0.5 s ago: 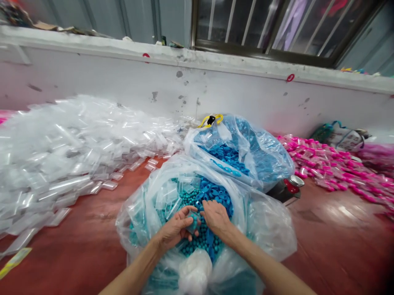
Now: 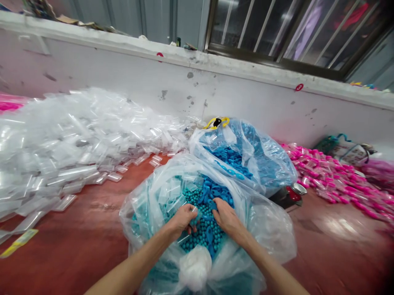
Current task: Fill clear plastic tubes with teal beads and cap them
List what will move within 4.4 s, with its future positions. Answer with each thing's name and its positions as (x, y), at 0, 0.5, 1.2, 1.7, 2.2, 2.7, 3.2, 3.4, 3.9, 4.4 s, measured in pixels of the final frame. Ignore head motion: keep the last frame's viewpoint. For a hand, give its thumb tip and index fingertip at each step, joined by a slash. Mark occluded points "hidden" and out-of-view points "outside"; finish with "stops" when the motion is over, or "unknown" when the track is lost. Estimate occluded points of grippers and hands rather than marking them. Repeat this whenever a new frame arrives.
clear plastic tube of teal beads: (195, 216) (201, 201) (201, 212) (201, 217) (198, 218) (199, 221) (199, 226) (191, 209) (123, 220) (123, 220)
blue tube cap: hidden hidden (206, 210) (205, 212) (201, 211) (200, 210) (198, 215) (192, 202) (131, 213) (131, 213)
left hand: (201, 212)/(198, 214) (208, 191)/(209, 191) (203, 211)/(203, 207) (206, 216)/(204, 203) (203, 210)/(201, 206) (203, 215)/(202, 202) (205, 216)/(205, 213) (193, 208)/(194, 201) (162, 213)/(165, 203) (188, 240)/(191, 236)
right hand: (216, 211)/(212, 204) (216, 212)/(213, 211) (208, 205)/(208, 207) (208, 207)/(210, 209) (211, 214)/(210, 210) (196, 238)/(199, 204) (189, 238)/(196, 210) (192, 229)/(198, 197) (189, 236)/(187, 236) (215, 233)/(211, 231)

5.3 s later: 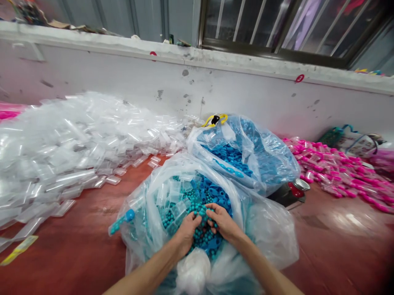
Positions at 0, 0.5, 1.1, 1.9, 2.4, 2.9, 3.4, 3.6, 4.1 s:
clear plastic tube of teal beads: (199, 212) (188, 226) (185, 224) (182, 219) (187, 216) (190, 217) (191, 217) (189, 216) (190, 213)
blue tube cap: hidden hidden hidden hidden (206, 205) (198, 214) (197, 212) stops
left hand: (205, 214)/(206, 217) (201, 225)/(198, 224) (197, 222)/(195, 216) (198, 219)/(197, 216) (201, 218)/(199, 216) (202, 220)/(199, 218) (202, 219)/(200, 209) stops
right hand: (204, 210)/(204, 209) (206, 199)/(202, 200) (211, 217)/(207, 216) (208, 225)/(203, 222) (207, 211)/(205, 209) (208, 223)/(197, 214) (205, 216)/(200, 216) (203, 223)/(196, 218) (203, 215)/(197, 206)

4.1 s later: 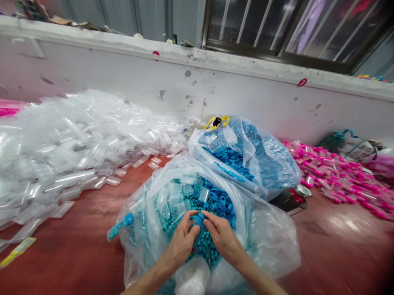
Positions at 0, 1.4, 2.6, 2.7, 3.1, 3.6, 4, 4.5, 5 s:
clear plastic tube of teal beads: (197, 227) (43, 259) stops
clear plastic tube of teal beads: hidden hidden hidden hidden (209, 207) (202, 210) (204, 211) (204, 223) (204, 226)
blue tube cap: (198, 219) (48, 248) stops
left hand: (202, 225)/(199, 214) (128, 223)/(132, 213) (202, 223)/(205, 224) (205, 219)/(208, 218) (218, 202)/(219, 205) (205, 206)/(202, 208) (206, 214)/(206, 215) (208, 220)/(205, 209) (211, 222)/(209, 211)
right hand: (205, 220)/(199, 210) (189, 230)/(181, 222) (204, 203)/(203, 196) (208, 202)/(205, 192) (223, 215)/(214, 212) (217, 222)/(212, 227) (214, 207)/(216, 221) (210, 210)/(212, 225) (211, 218)/(206, 221)

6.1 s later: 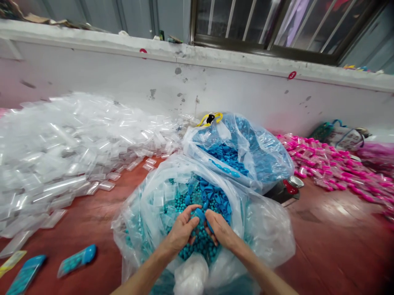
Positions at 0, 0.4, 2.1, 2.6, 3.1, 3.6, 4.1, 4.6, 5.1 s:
clear plastic tube of teal beads: (197, 225) (195, 226) hidden (80, 237) stops
clear plastic tube of teal beads: hidden hidden hidden hidden (185, 205) (191, 202) (192, 205) (176, 213) (186, 220)
blue tube cap: (198, 214) (197, 219) (115, 220) (70, 240) stops
left hand: (202, 217)/(201, 209) (200, 225)/(201, 214) (115, 220)/(119, 209) (185, 220)/(189, 214) (182, 209)/(186, 207) (193, 200)/(195, 195) (193, 200)/(193, 202) (178, 209)/(176, 212) (191, 217)/(189, 216)
right hand: (206, 212)/(205, 227) (203, 222)/(205, 235) (204, 214)/(199, 208) (197, 216)/(191, 204) (196, 200)/(195, 196) (196, 198)/(195, 189) (197, 198)/(199, 198) (191, 224)/(191, 227) (196, 211)/(194, 214)

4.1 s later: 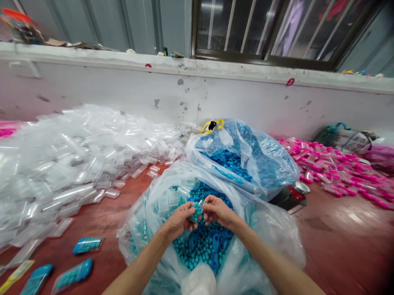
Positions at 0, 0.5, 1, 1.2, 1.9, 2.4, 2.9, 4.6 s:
clear plastic tube of teal beads: (196, 212) (181, 221) (191, 228) (192, 231) (193, 231) (191, 235) (195, 233) (64, 275)
blue tube cap: hidden hidden (199, 218) (195, 223) (195, 223) (194, 226) (196, 223) hidden
left hand: (197, 207)/(197, 210) (183, 217)/(181, 219) (196, 225)/(194, 224) (197, 230)/(195, 222) (199, 228)/(200, 217) (195, 228)/(195, 220) (199, 231)/(198, 214) (127, 231)/(131, 219)
right hand: (201, 205)/(204, 205) (195, 232)/(196, 236) (200, 218)/(199, 222) (199, 223)/(196, 228) (201, 224)/(199, 229) (207, 219)/(205, 214) (192, 256)/(196, 214) (206, 220)/(198, 218)

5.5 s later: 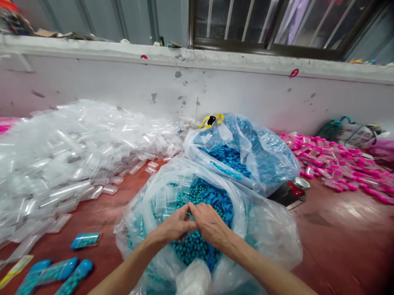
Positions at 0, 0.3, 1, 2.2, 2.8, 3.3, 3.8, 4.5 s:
clear plastic tube of teal beads: (190, 215) (192, 216) (197, 221) hidden (201, 223) (202, 221) (204, 226) (191, 227)
left hand: (195, 226)/(195, 218) (182, 249)/(191, 245) (206, 213)/(203, 212) (197, 244)/(198, 240) (211, 222)/(206, 220) (206, 219)/(207, 216) (214, 222)/(209, 223) (199, 225)/(195, 227)
right hand: (199, 222)/(189, 212) (201, 240)/(195, 243) (203, 236)/(199, 212) (252, 248)/(245, 249) (218, 218)/(213, 221) (220, 217)/(215, 216) (216, 215)/(212, 215) (201, 208)/(197, 206)

